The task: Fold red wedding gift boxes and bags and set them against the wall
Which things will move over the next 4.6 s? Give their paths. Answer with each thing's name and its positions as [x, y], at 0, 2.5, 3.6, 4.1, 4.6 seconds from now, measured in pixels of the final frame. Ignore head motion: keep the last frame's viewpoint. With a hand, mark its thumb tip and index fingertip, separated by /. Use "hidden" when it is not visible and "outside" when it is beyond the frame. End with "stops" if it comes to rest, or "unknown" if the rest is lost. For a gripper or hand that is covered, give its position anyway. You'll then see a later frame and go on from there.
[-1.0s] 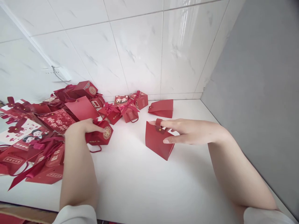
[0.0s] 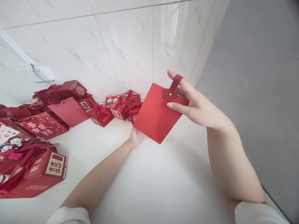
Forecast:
left hand: [138, 117]/[152, 115] [150, 123]/[149, 116] stops

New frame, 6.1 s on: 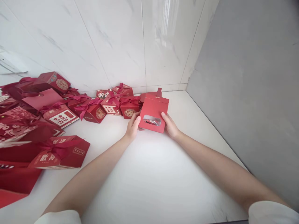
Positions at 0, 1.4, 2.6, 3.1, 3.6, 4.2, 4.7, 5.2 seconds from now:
red gift bag with strap and clear window: [154, 113] [162, 111] [149, 116] [148, 117] [149, 116] [152, 119] [157, 125] [155, 122]
left hand: [140, 116]/[142, 113] [149, 125]/[152, 116] [140, 115]/[143, 115] [142, 117]/[143, 116] [135, 116]/[146, 115] [147, 125]/[144, 114] [148, 128]/[145, 119] [149, 132]/[144, 117]
right hand: [162, 112]/[157, 109] [176, 106]/[159, 105] [159, 116]/[159, 119] [157, 120]/[156, 126] [158, 119]/[161, 127] [157, 122]/[159, 112] [157, 131]/[163, 111] [157, 128]/[160, 112]

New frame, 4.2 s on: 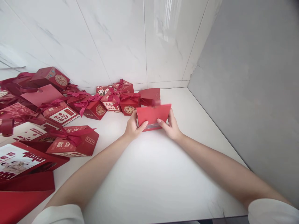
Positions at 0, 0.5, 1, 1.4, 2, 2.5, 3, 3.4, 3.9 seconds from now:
red gift bag with strap and clear window: [153, 116] [158, 122] [156, 119] [148, 113] [150, 119] stops
left hand: [147, 122]/[144, 111] [149, 126]/[146, 116] [149, 129]/[144, 114] [133, 110]/[146, 111] [148, 116]/[154, 118] [150, 116]/[155, 116] [148, 115]/[153, 113] stops
right hand: [158, 119]/[160, 109] [158, 128]/[164, 108] [158, 126]/[161, 109] [175, 115]/[164, 103] [171, 106]/[160, 115] [171, 106]/[162, 114] [162, 120]/[164, 105] [164, 122]/[166, 105] [162, 124]/[166, 109]

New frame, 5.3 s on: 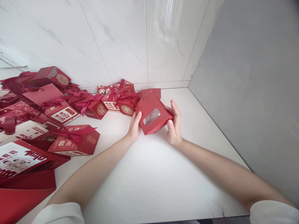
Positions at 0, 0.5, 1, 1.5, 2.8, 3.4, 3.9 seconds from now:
red gift bag with strap and clear window: [153, 114] [151, 113] [151, 116] [151, 117] [152, 122] [149, 129] [164, 118]
left hand: [141, 111]/[144, 109] [141, 112]/[139, 110] [141, 117]/[138, 110] [142, 116]/[143, 112] [147, 121]/[145, 115] [150, 120]/[150, 117] [154, 122]/[148, 102]
right hand: [168, 121]/[170, 104] [168, 108]/[163, 106] [163, 114]/[160, 109] [162, 112]/[159, 112] [158, 123]/[159, 114] [150, 137]/[146, 125] [160, 135]/[157, 126]

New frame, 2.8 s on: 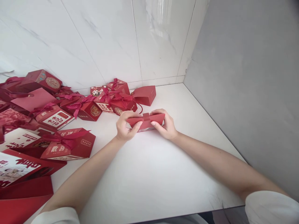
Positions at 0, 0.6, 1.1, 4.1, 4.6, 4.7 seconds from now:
red gift bag with strap and clear window: [146, 122] [145, 128] [160, 113] hidden hidden hidden
left hand: [141, 121]/[139, 115] [143, 120]/[143, 116] [145, 122]/[138, 103] unknown
right hand: [152, 122]/[153, 113] [145, 136]/[141, 124] [155, 134]/[152, 125] [151, 139]/[152, 126] stops

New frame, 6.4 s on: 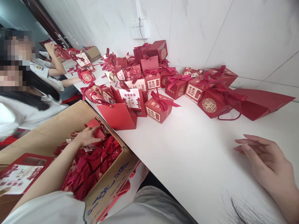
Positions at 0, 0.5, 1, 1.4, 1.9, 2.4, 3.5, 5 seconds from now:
red gift bag with strap and clear window: [95, 131] [96, 131] [102, 135] [102, 135] [102, 135] hidden hidden hidden
red gift bag with strap and gold stud: [118, 116] [118, 116] [118, 116] [118, 113] [184, 147] [246, 122] [241, 120] [243, 119]
left hand: [104, 138]/[100, 127] [106, 133]/[101, 124] [97, 120]/[93, 114] [114, 108]/[115, 106] [179, 155]/[187, 142] [239, 121]/[237, 114] [235, 115]/[236, 113] [235, 116]/[237, 113]

